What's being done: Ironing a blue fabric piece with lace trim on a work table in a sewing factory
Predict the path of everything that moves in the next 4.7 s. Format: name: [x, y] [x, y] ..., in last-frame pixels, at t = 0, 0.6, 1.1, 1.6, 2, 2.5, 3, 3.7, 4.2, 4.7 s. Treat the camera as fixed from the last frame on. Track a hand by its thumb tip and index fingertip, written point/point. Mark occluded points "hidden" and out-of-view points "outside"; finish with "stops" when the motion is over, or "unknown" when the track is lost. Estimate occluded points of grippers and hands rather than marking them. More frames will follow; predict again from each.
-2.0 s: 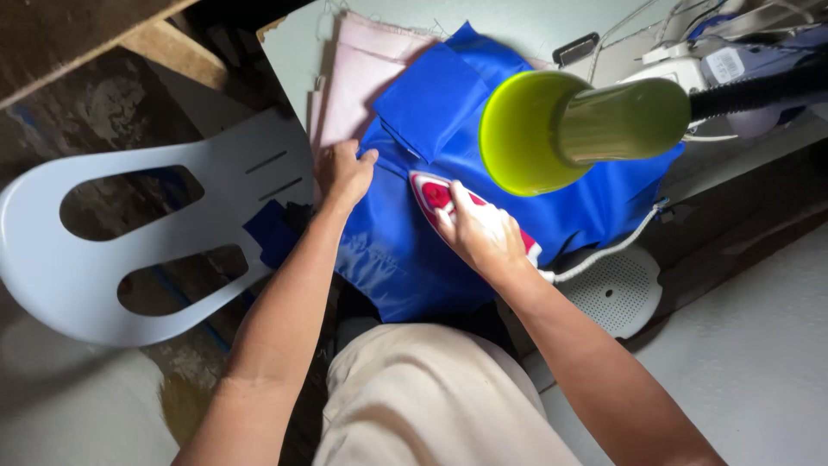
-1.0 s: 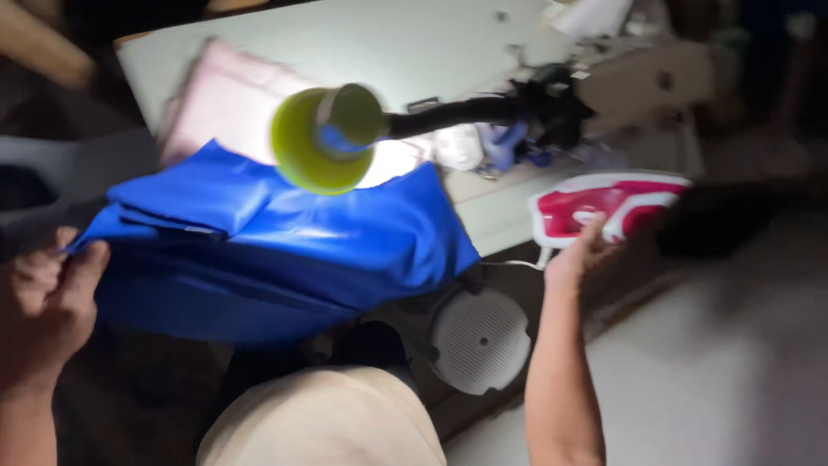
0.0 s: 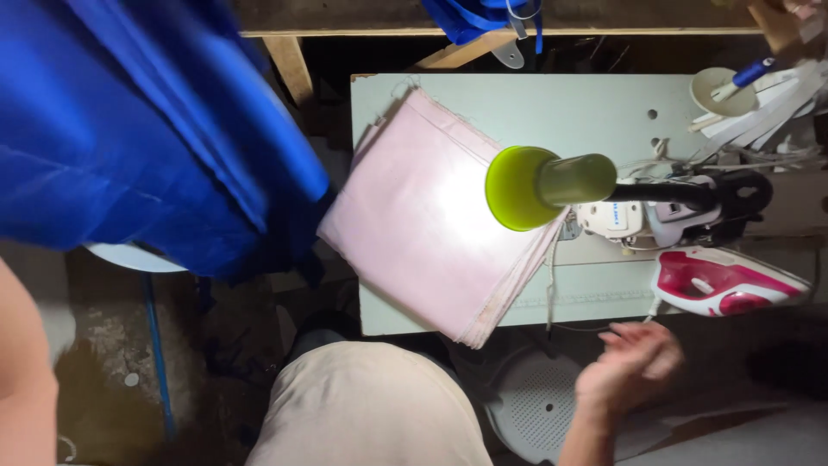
blue fabric piece with black lace trim: [149, 149] [390, 228] [401, 247] [414, 209] [409, 200] [411, 198] [411, 201] [407, 207] [402, 214] [411, 215]
left hand: [154, 46]/[170, 45] [433, 294]/[442, 280] [323, 142]/[331, 131] [398, 129]/[391, 75] [357, 90]/[337, 99] [421, 196]/[431, 167] [378, 247]/[403, 211] [379, 156]/[374, 128] [399, 141]/[391, 132] [403, 127]/[393, 130]
right hand: [660, 336]/[642, 331] [450, 299]/[453, 304] [468, 290]/[473, 282] [508, 294]/[508, 296] [482, 315]/[482, 313] [386, 309]/[406, 300] [507, 237]/[520, 238] [370, 276]/[403, 249] [422, 273]/[447, 272] [458, 268]/[462, 275]

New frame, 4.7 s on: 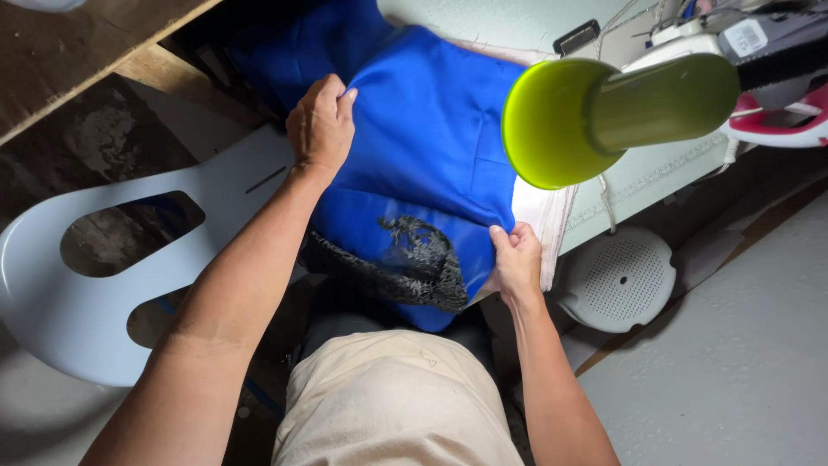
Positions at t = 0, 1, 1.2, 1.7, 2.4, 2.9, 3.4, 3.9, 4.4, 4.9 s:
blue fabric piece with black lace trim: [408, 168] [410, 153] [407, 151] [411, 152] [406, 148] [400, 146] [389, 153] stops
clear spray bottle with black nozzle: [47, 4] [47, 4] [47, 4] [47, 4] [47, 4] [47, 4] [47, 4] [47, 4] outside [456, 327]
left hand: [353, 89]/[342, 99] [418, 204]/[414, 154] [421, 206]/[429, 177] [432, 219]/[439, 208] [416, 228]/[431, 208] [429, 224]/[432, 206] [418, 236]/[427, 213] [416, 240]/[421, 213] [411, 250]/[419, 218] [410, 246]/[417, 223]
right hand: [494, 225]/[501, 230] [423, 291]/[429, 286] [457, 248]/[467, 242] [516, 182]/[531, 182] [430, 231]/[448, 189] [444, 244]/[471, 199] [425, 256]/[441, 212] outside [18, 35]/outside [433, 282]/[432, 270]

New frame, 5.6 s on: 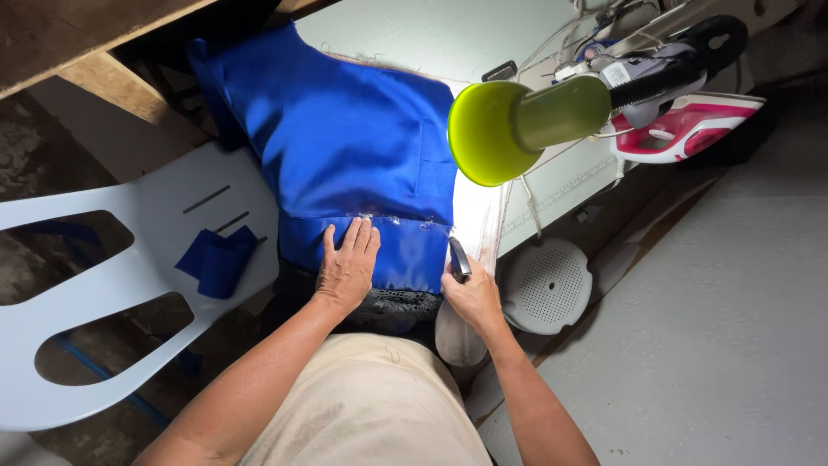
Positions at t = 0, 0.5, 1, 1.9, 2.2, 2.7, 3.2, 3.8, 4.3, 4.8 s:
pink and white iron: [679, 129] [679, 129] [679, 129] [679, 129] [679, 129] [682, 205] [477, 242] [419, 229] [436, 231] [428, 263]
clear spray bottle with black nozzle: [459, 324] [245, 105] hidden hidden hidden hidden hidden hidden hidden hidden
left hand: [364, 257]/[375, 231] [373, 252]/[380, 223] [378, 246]/[382, 222] [419, 244]/[419, 210] [430, 251]/[425, 216] [440, 250]/[428, 216] [383, 226]/[373, 200] [312, 208]/[299, 221] [360, 227]/[317, 205] [311, 224]/[288, 200]
right hand: [443, 276]/[443, 273] [180, 20]/outside unknown

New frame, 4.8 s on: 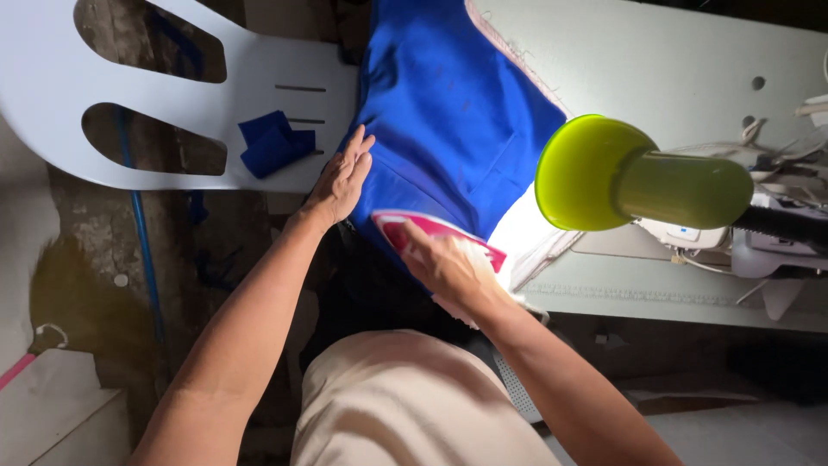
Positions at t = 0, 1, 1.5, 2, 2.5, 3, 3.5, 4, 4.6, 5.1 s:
pink and white iron: [442, 256] [464, 233] [448, 214] [496, 258] [480, 235] [440, 208] [488, 273] [619, 353] [744, 298] [737, 298]
left hand: [368, 154]/[364, 122] [401, 204]/[409, 152] [404, 168]/[413, 146] [448, 203]/[447, 160] [401, 159]/[407, 129] [361, 119]/[366, 98] [458, 209]/[461, 168] [449, 209]/[458, 166] [442, 212]/[455, 162] [441, 207]/[455, 164]
right hand: [408, 255]/[404, 212] [438, 230]/[452, 197] [412, 203]/[426, 172] [470, 257]/[491, 233] [438, 233]/[451, 197] [409, 204]/[423, 171] [464, 256]/[485, 233] [611, 347]/[641, 357] [723, 318]/[692, 303] [741, 319]/[721, 301]

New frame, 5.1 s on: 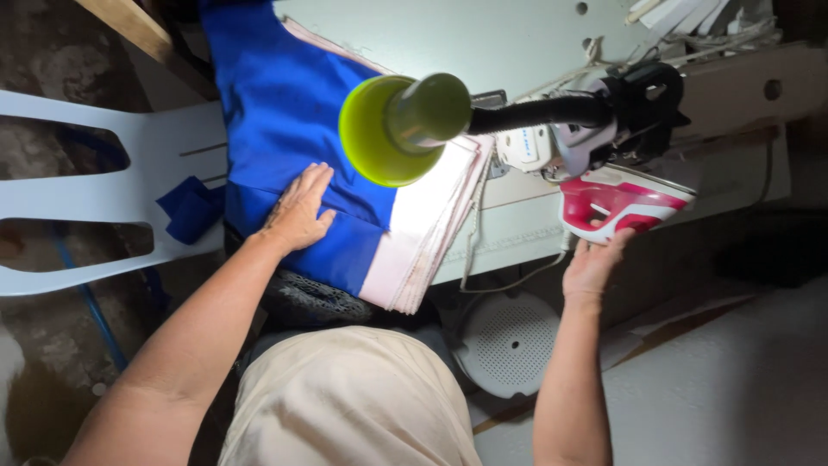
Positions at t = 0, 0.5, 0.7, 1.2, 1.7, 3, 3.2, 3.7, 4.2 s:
blue fabric piece with black lace trim: [298, 149] [298, 149] [298, 149] [302, 153] [298, 152] [322, 139] [326, 135] [329, 147] [325, 144]
left hand: [334, 213]/[332, 169] [306, 183]/[324, 168] [298, 144]/[312, 141] [214, 62]/[209, 25] outside [318, 226]/[338, 192] [307, 231]/[332, 192] [318, 240]/[343, 202] [320, 245]/[342, 206]
right hand: [632, 223]/[618, 213] [557, 249]/[563, 247] [377, 216]/[413, 214] [366, 212]/[375, 224] [430, 260]/[434, 268] [364, 230]/[392, 210] [387, 219]/[416, 200] [464, 283]/[475, 294] [503, 302]/[468, 287]

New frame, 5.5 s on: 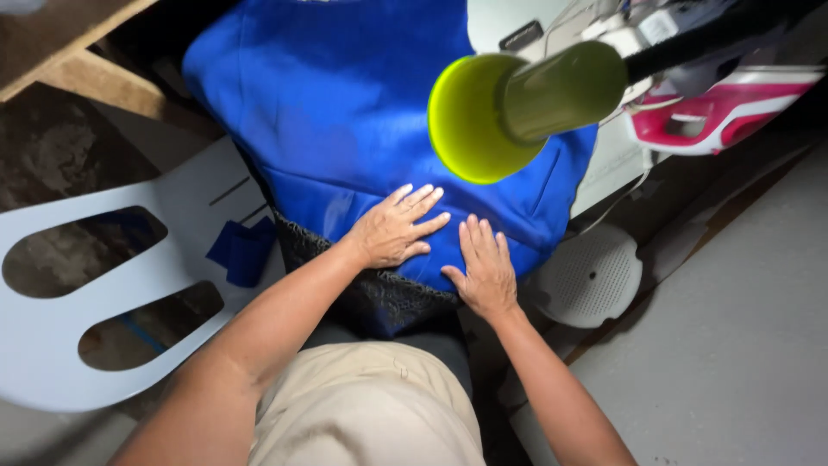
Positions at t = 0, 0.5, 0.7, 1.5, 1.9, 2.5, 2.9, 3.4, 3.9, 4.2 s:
blue fabric piece with black lace trim: [382, 155] [382, 155] [382, 155] [382, 155] [382, 155] [382, 155] [382, 155] [382, 155] [378, 130] [369, 128]
pink and white iron: [718, 114] [718, 114] [723, 100] [490, 242] [442, 227] [407, 221] [407, 221] [399, 218] [351, 197] [358, 200]
left hand: [434, 244]/[452, 208] [458, 228]/[457, 195] [456, 233]/[458, 188] [403, 210]/[397, 175] [365, 205]/[355, 167] [333, 206]/[310, 153] [329, 204]/[306, 156] [320, 193]/[282, 149] [279, 153]/[276, 169] [273, 154]/[271, 169]
right hand: [441, 263]/[463, 219] [670, 132]/[739, 148] [692, 107]/[729, 130] [466, 236]/[459, 207] [419, 226]/[414, 194] [410, 202]/[426, 192] [410, 206]/[415, 179] [388, 208]/[383, 180] [330, 194]/[334, 165] [330, 194]/[337, 164]

